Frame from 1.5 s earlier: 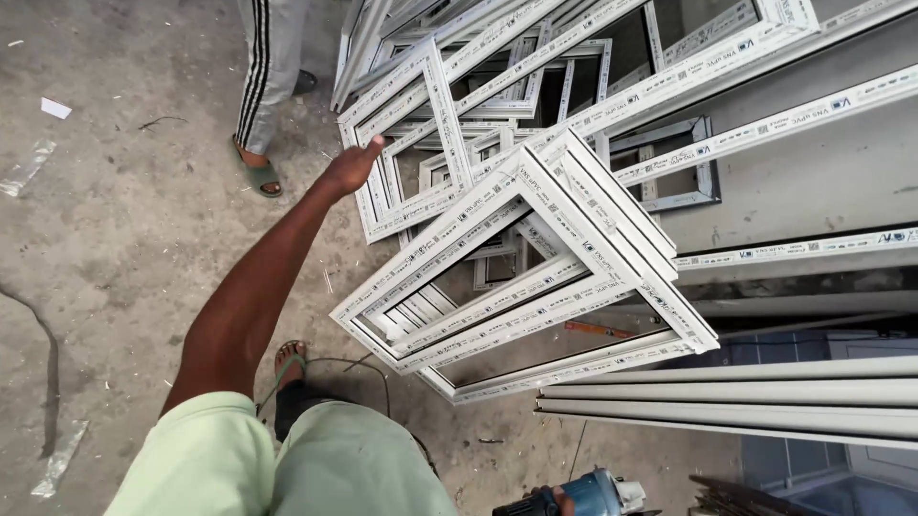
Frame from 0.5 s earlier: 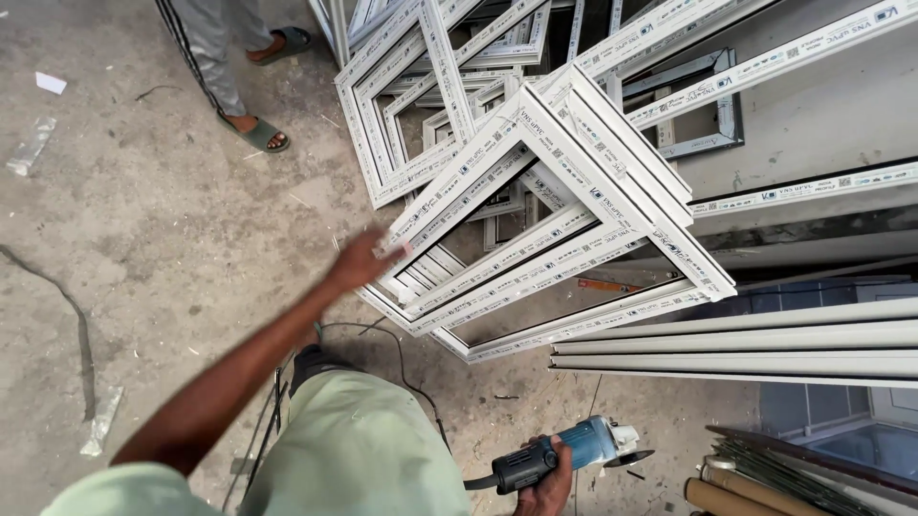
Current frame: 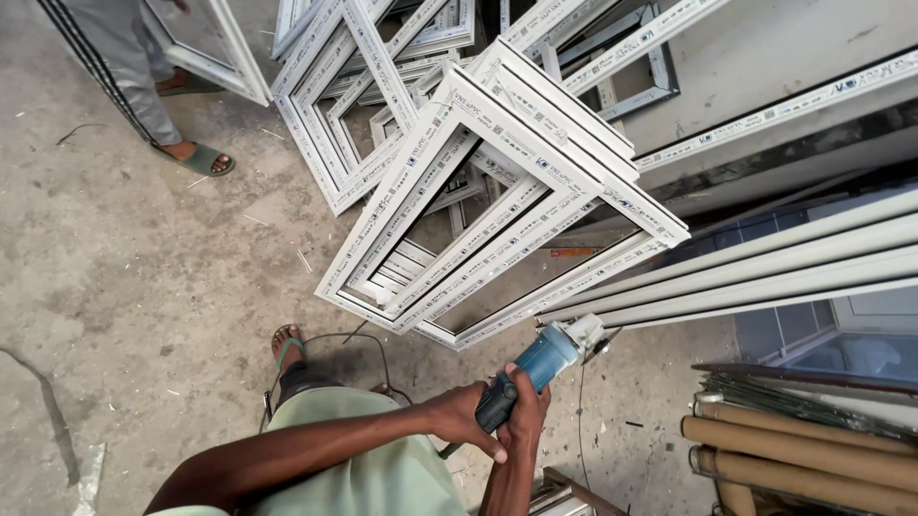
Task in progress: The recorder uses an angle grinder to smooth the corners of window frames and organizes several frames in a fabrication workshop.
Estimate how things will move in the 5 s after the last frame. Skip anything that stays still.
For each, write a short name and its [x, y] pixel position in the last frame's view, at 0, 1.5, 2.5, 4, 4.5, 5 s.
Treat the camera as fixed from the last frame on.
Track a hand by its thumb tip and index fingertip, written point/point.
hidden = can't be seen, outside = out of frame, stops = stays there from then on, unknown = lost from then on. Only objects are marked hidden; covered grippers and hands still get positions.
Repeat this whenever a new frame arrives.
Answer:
blue angle grinder: [542, 361] [529, 414] [289, 372] [201, 276] [214, 266] [209, 267]
left hand: [499, 463]/[489, 421] [432, 444]/[447, 429] [153, 389]/[186, 397] [70, 342]/[159, 292] [96, 333]/[169, 292] [56, 327]/[135, 294]
right hand: [515, 368]/[519, 367] [529, 421]/[527, 383] [285, 374]/[309, 346] [151, 253]/[172, 266] [163, 241]/[184, 257] [169, 246]/[189, 261]

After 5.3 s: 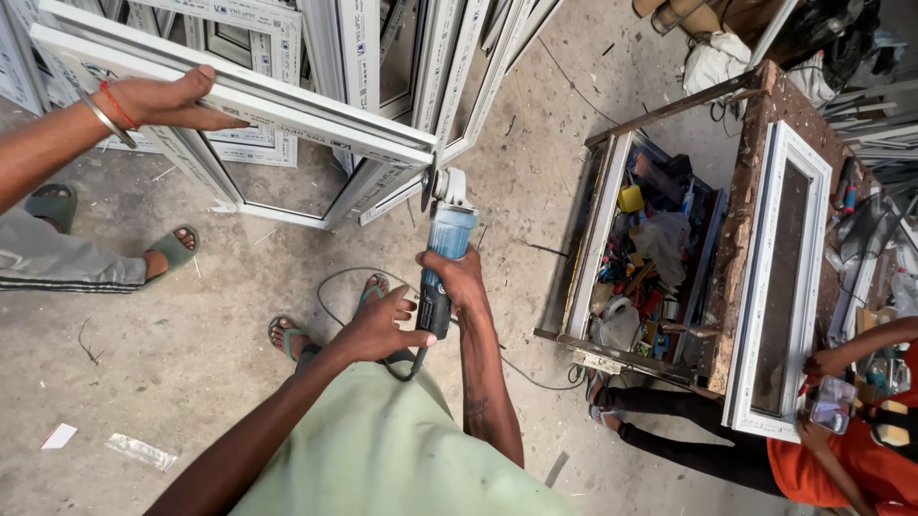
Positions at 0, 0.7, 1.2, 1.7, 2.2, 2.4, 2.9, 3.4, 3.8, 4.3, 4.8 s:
blue angle grinder: [448, 244] [450, 247] [483, 241] [484, 231] [485, 204] [479, 200] [482, 198] [459, 211] [454, 215] [465, 229] [546, 292]
white window sash frame: [265, 146] [265, 146] [265, 146] [265, 146] [265, 146] [265, 146] [265, 146] [265, 146] [265, 146] [265, 146] [253, 170]
left hand: [431, 339]/[405, 287] [448, 342]/[439, 323] [502, 331]/[503, 322] [512, 316]/[514, 310] [498, 296]/[500, 277] [494, 290]/[500, 278] [501, 276]/[504, 266] [468, 296]/[447, 276] [463, 299]/[443, 281] [461, 309]/[443, 291] [357, 173]/[326, 110]
right hand: [423, 257]/[432, 252] [423, 259]/[434, 256] [458, 263]/[501, 249] [462, 259]/[505, 238] [462, 229]/[497, 214] [460, 228]/[496, 210] [471, 227]/[506, 206] [442, 229]/[452, 216] [436, 233]/[442, 220] [443, 239]/[448, 236] [527, 292]/[527, 290]

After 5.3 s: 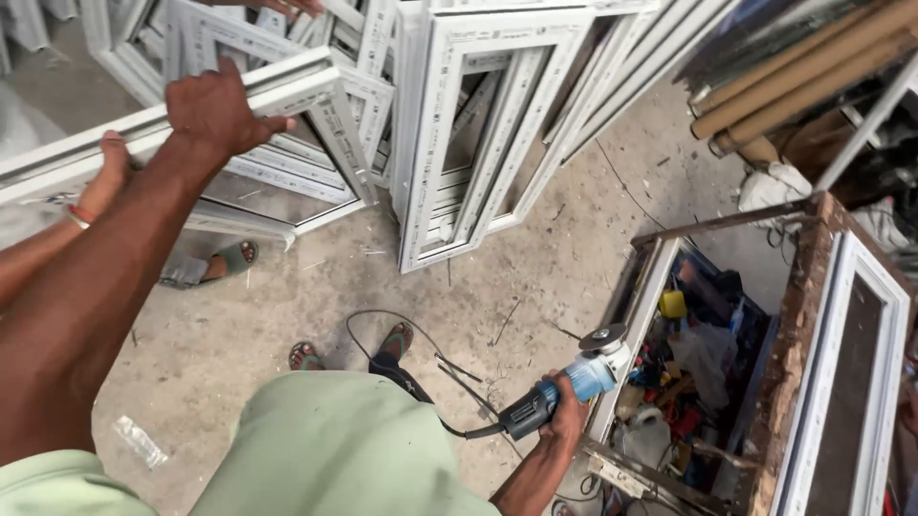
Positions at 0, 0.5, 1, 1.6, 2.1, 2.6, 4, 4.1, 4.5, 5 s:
blue angle grinder: [571, 384] [553, 348] [536, 313] [493, 312] [430, 261] [433, 232] [446, 230] [446, 229] [449, 233] [455, 239]
white window sash frame: [215, 165] [329, 160] [311, 165] stops
left hand: [287, 126]/[217, 80] [304, 154]/[294, 142] [414, 204]/[382, 193] [464, 404]/[437, 329] [409, 342]/[390, 289] [416, 314]/[400, 270] [437, 307]/[437, 295] [436, 308]/[437, 297] [441, 312]/[442, 297] [455, 331]/[467, 309]

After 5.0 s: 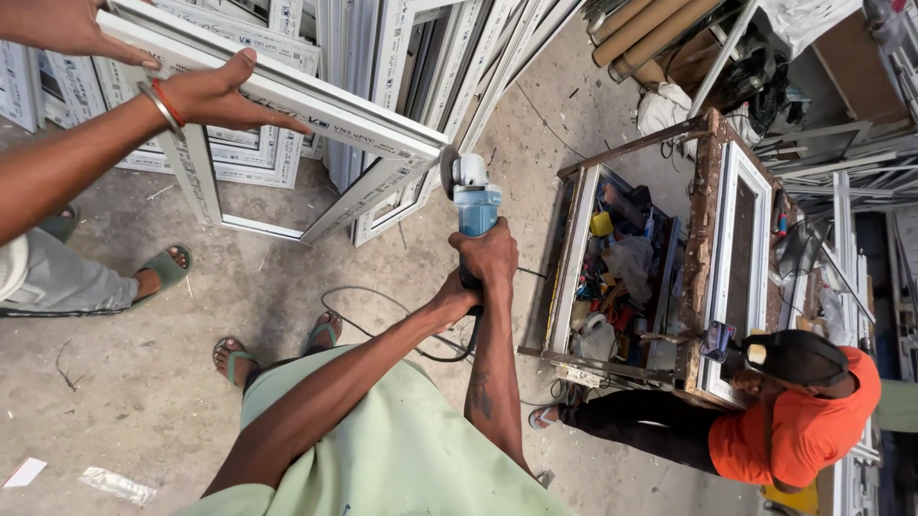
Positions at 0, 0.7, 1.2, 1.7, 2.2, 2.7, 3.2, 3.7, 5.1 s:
blue angle grinder: [476, 218] [479, 219] [481, 218] [478, 190] [481, 192] [520, 235] [574, 292] [622, 303] [625, 85]
white window sash frame: [423, 86] [423, 86] [423, 86] [423, 86] [423, 86] [423, 86] [423, 86] [423, 86] [483, 119]
left hand: [491, 300]/[493, 278] [493, 299]/[497, 279] [493, 300]/[495, 288] [507, 266]/[507, 255] [503, 266]/[505, 262] [502, 308]/[476, 264] [495, 295]/[484, 264] [481, 73]/[459, 24] [525, 105]/[506, 86]
right hand: [455, 241]/[489, 228] [459, 241]/[497, 235] [460, 241]/[498, 235] [464, 215]/[504, 201] [467, 221]/[503, 209] [502, 240]/[496, 243] [578, 289]/[565, 279] [625, 302]/[613, 290] [624, 98]/[617, 87]

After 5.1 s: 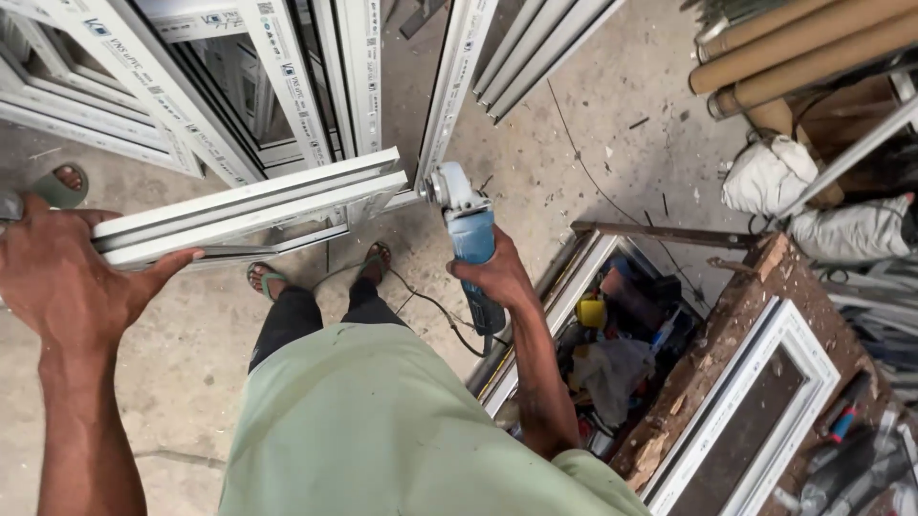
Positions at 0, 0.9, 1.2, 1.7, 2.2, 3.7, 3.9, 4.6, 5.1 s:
blue angle grinder: [472, 241] [478, 235] [485, 232] [490, 228] [467, 245] [489, 211] [492, 226] [482, 259] [470, 301]
white window sash frame: [244, 222] [233, 232] [233, 232] [236, 233] [232, 234] [242, 257] [240, 253] [219, 237] [246, 246]
left hand: [185, 265]/[96, 244] [198, 264]/[117, 246] [192, 264]/[111, 248] [200, 263]/[116, 248] [197, 266]/[111, 258] [218, 298]/[141, 290] [214, 298]/[137, 289] [193, 273]/[111, 261] [252, 285]/[256, 255]
right hand: [453, 267]/[462, 238] [463, 268]/[498, 233] [470, 267]/[508, 234] [472, 261]/[511, 228] [448, 274]/[464, 243] [481, 253]/[507, 206] [477, 260]/[494, 221] [468, 288]/[474, 250] [442, 311]/[455, 296]

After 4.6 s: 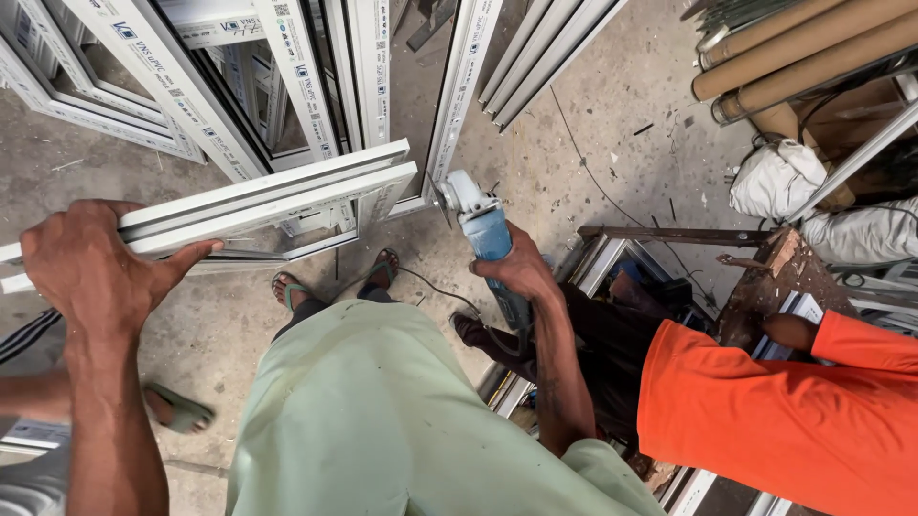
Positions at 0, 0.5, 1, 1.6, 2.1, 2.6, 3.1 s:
blue angle grinder: [488, 239] [477, 281] [385, 394] [345, 497] outside outside outside
white window sash frame: [229, 226] [243, 235] [238, 268] [231, 357] [230, 410] [18, 406] [69, 371]
left hand: [205, 251]/[126, 236] [261, 260]/[266, 237] [251, 292]/[281, 246] [246, 387]/[278, 360] [267, 423]/[278, 391] [70, 374]/[75, 356] [54, 359]/[118, 314]
right hand: [474, 268]/[479, 231] [449, 292]/[462, 278] [350, 389]/[375, 379] [313, 488]/[338, 478] outside outside outside/[292, 508]

